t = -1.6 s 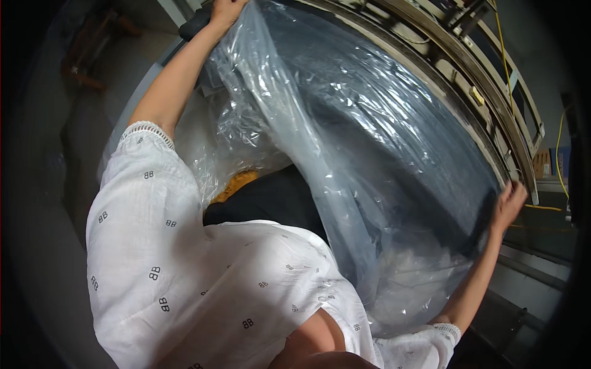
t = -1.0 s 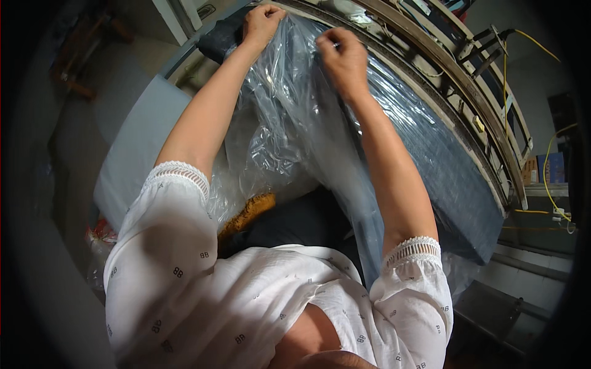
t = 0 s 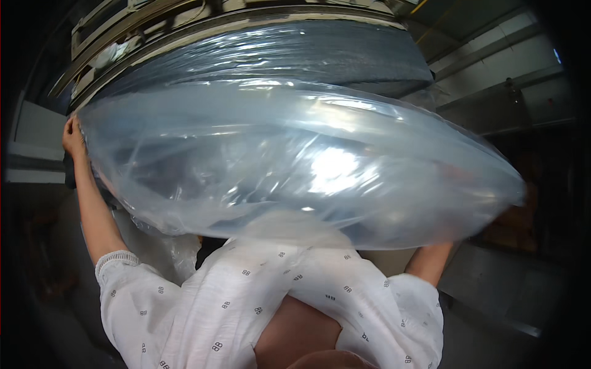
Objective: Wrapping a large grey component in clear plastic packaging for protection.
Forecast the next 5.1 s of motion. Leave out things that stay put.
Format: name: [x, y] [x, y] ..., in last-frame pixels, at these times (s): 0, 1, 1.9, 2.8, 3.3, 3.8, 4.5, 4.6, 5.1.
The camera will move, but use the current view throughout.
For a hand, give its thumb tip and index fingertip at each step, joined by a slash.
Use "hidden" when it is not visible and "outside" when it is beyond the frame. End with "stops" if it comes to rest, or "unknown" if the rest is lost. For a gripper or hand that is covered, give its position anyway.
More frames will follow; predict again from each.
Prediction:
large clear plastic sheet: [295, 157] [285, 118] [265, 108] [256, 104] [255, 100] [269, 97] [339, 147] [347, 153] [316, 109]
left hand: [75, 119]/[75, 118] [72, 151]/[70, 151] [49, 198]/[50, 194] [66, 115]/[66, 117] [60, 129]/[63, 130] [53, 115]/[48, 112] [188, 55]/[189, 56] [127, 80]/[128, 82] [70, 164]/[74, 164]
right hand: [464, 160]/[460, 153] [403, 46]/[411, 44] [401, 12]/[400, 12] [384, 15]/[394, 18] [402, 11]/[401, 17] [395, 33]/[397, 43] [431, 221]/[433, 220] [446, 205]/[447, 205] [404, 50]/[407, 42]

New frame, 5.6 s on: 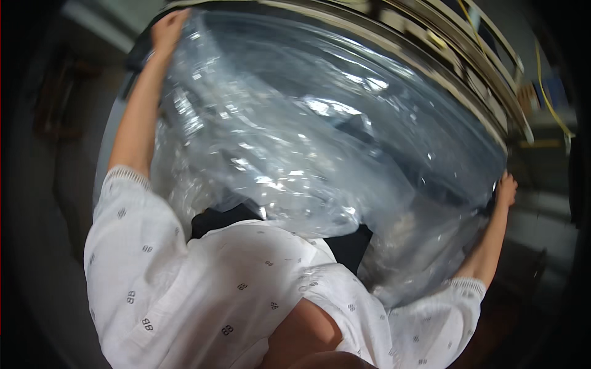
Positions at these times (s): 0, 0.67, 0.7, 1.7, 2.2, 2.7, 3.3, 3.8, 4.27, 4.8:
large clear plastic sheet: [314, 134] [264, 114] [264, 116] [354, 145] [372, 147] [354, 131] [363, 156] [362, 168] [346, 138] [335, 112]
left hand: [187, 10]/[183, 12] outside/[197, 3] [193, 2]/[194, 5] [181, 11]/[180, 13] [163, 34]/[164, 35] [156, 34]/[159, 30] [107, 51]/[112, 45] [99, 127]/[101, 122] [94, 89]/[98, 84] outside
right hand: [502, 173]/[504, 170] [271, 31]/[267, 15] [302, 32]/[296, 19] [497, 214]/[491, 213] [454, 235]/[457, 240] [457, 121]/[469, 110] [474, 148]/[479, 150] [471, 124]/[484, 132] [499, 116]/[497, 114] [490, 106]/[489, 112]

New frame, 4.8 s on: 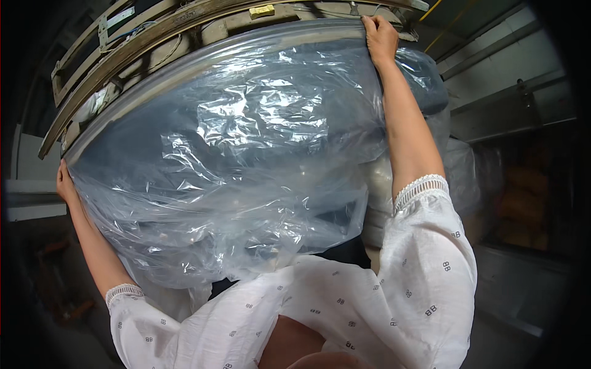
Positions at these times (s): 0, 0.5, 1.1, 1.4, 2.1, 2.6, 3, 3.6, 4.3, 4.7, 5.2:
large clear plastic sheet: [235, 152] [231, 151] [225, 151] [218, 179] [273, 209] [297, 194] [322, 193] [322, 189] [309, 182] [307, 190] [310, 206]
left hand: [61, 165]/[62, 164] [59, 161]/[61, 165] [57, 174]/[57, 170] [35, 262]/[34, 257] [102, 180]/[101, 168] [293, 101]/[287, 99] [328, 107]/[323, 105] [331, 116]/[329, 111] [313, 110]/[313, 105] [264, 83]/[268, 74] [158, 116]/[160, 107]
right hand: [363, 18]/[368, 23] [376, 21]/[387, 24] [382, 18]/[386, 24] [332, 58]/[329, 58] [328, 118]/[314, 98] [317, 127]/[324, 113] [352, 119]/[350, 107] [341, 112]/[353, 111] [335, 114]/[346, 109] [367, 139]/[376, 136] [420, 189]/[418, 184]

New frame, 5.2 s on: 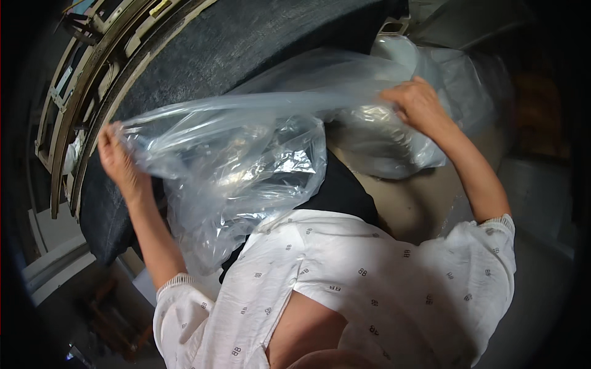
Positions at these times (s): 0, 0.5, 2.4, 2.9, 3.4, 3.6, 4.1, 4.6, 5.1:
large clear plastic sheet: [259, 152] [277, 89] [170, 181] [180, 145] [235, 156] [230, 130] [224, 127] [218, 123] [221, 129]
left hand: [112, 132]/[112, 125] [84, 238]/[84, 241] [75, 238]/[76, 238] [78, 235]/[77, 232] [78, 218]/[78, 218] [81, 228]/[81, 229] [87, 241]/[86, 242] stops
right hand: [400, 101]/[395, 96] outside [194, 166]/[178, 163] [297, 127]/[295, 110] unknown

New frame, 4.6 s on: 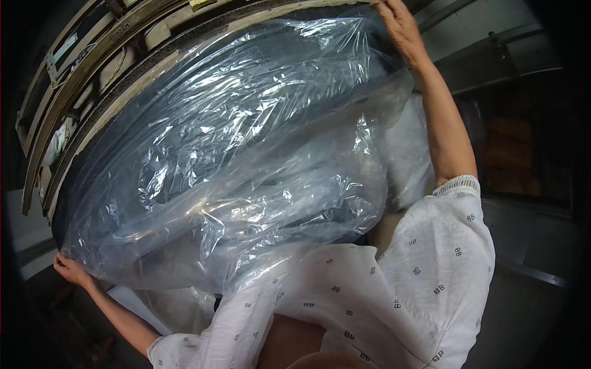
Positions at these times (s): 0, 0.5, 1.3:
large clear plastic sheet: [240, 152] [240, 158] [238, 187]
left hand: [58, 255]/[57, 255] [57, 252]/[56, 253] [100, 353]/[97, 348]
right hand: [372, 11]/[373, 11] [364, 17]/[360, 19] [277, 41]/[283, 37]

